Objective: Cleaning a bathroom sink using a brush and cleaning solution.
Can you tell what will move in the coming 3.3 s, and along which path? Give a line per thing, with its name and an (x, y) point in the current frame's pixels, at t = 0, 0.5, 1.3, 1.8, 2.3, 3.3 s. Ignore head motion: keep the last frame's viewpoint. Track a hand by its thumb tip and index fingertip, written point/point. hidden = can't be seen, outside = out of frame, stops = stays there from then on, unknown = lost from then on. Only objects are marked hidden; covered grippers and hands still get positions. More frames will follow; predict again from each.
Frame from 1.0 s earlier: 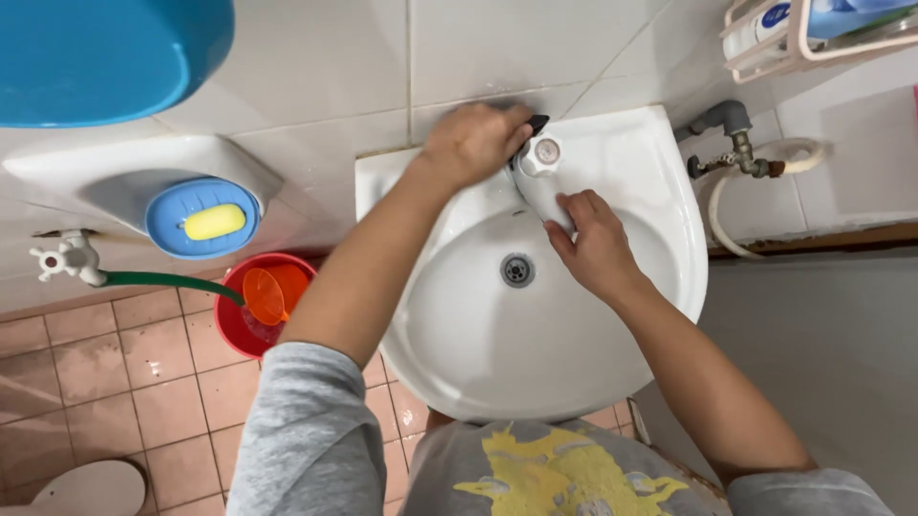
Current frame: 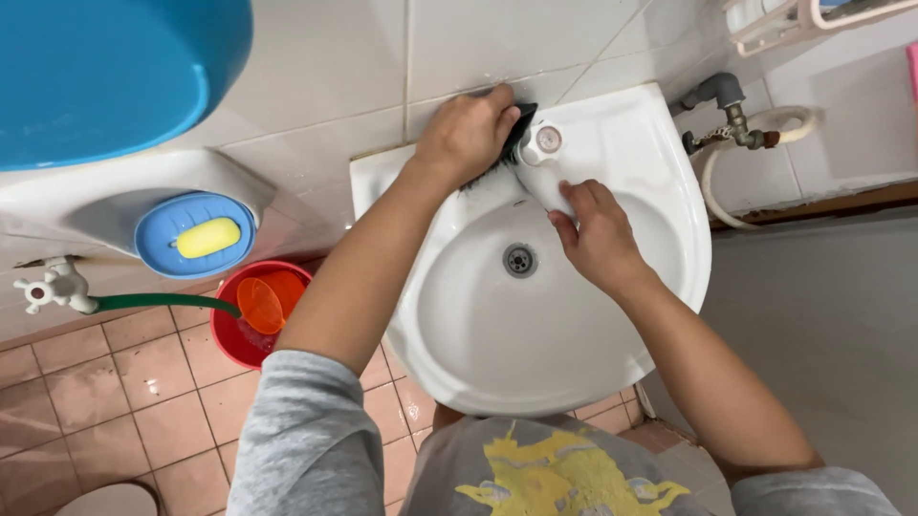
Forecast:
black and mint green scrub brush: (496, 143) (487, 144) (481, 218) (674, 202) (607, 125) (634, 165)
left hand: (515, 105)/(507, 102) (506, 133)/(499, 120) (492, 228)/(478, 214) (707, 266)/(705, 223) (602, 212)/(578, 220) (607, 210)/(584, 216)
right hand: (555, 210)/(562, 183) (555, 209)/(564, 181) (556, 217)/(572, 188) (686, 231)/(677, 225) (596, 115)/(599, 101) (634, 134)/(633, 137)

